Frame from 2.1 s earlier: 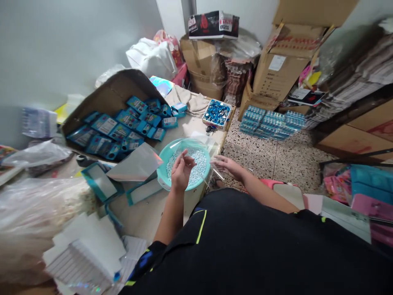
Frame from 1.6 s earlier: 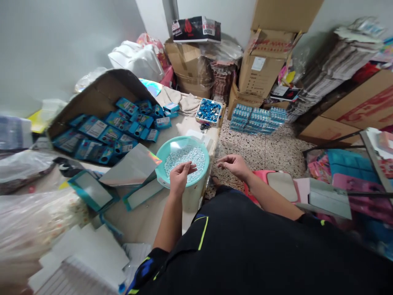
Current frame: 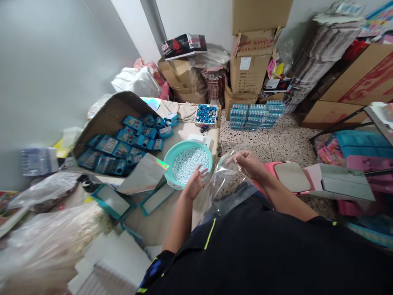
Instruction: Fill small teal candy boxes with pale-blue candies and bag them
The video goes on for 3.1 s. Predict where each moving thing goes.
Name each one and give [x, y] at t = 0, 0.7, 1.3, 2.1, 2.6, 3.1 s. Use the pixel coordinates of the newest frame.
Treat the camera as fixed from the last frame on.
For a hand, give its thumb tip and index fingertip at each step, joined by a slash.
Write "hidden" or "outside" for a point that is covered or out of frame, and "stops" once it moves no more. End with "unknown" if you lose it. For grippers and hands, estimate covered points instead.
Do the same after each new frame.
clear plastic bag: [222, 180] [210, 181] hidden hidden hidden [270, 225]
left hand: [200, 172]/[204, 167] [182, 178]/[184, 171] [152, 207]/[156, 204] [138, 279]/[136, 291] unknown
right hand: [234, 156]/[235, 166] [216, 164]/[219, 167] [199, 184]/[199, 179] [172, 222]/[174, 220] [153, 228]/[147, 240] [216, 200]/[213, 202]

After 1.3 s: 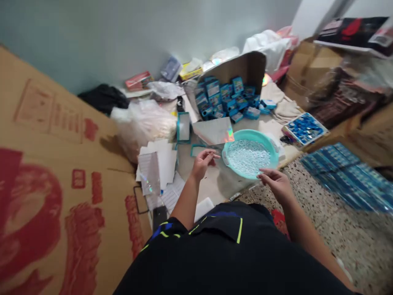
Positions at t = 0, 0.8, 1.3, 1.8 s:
left hand: [215, 153]/[215, 152] [174, 180]/[168, 184] unknown
right hand: [259, 174]/[258, 170] [214, 175]/[214, 174] [219, 171]/[214, 174] [247, 196]/[242, 193]

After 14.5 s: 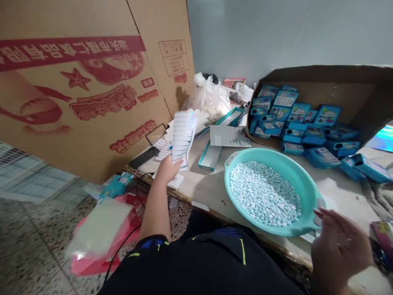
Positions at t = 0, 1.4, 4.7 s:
white sticker sheets: [183, 138] [189, 146] [176, 135]
deep teal cardboard tray: [228, 119] [228, 119] [237, 131]
left hand: [183, 161]/[181, 157] [197, 157]/[199, 152] [246, 145]/[239, 139]

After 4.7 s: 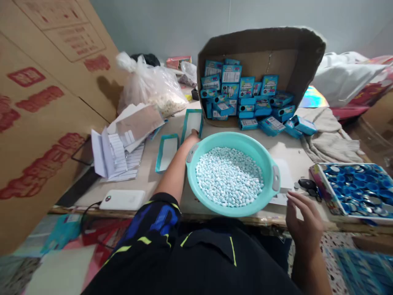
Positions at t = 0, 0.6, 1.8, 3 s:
small teal candy box: hidden [209, 80] [217, 142] [225, 158]
left hand: [206, 137]/[198, 132] [205, 97]/[207, 85] [218, 140]/[215, 136] [233, 166]/[235, 157]
right hand: [289, 204]/[287, 198] [290, 200]/[290, 192] [208, 191]/[208, 170] [228, 137]/[233, 135]

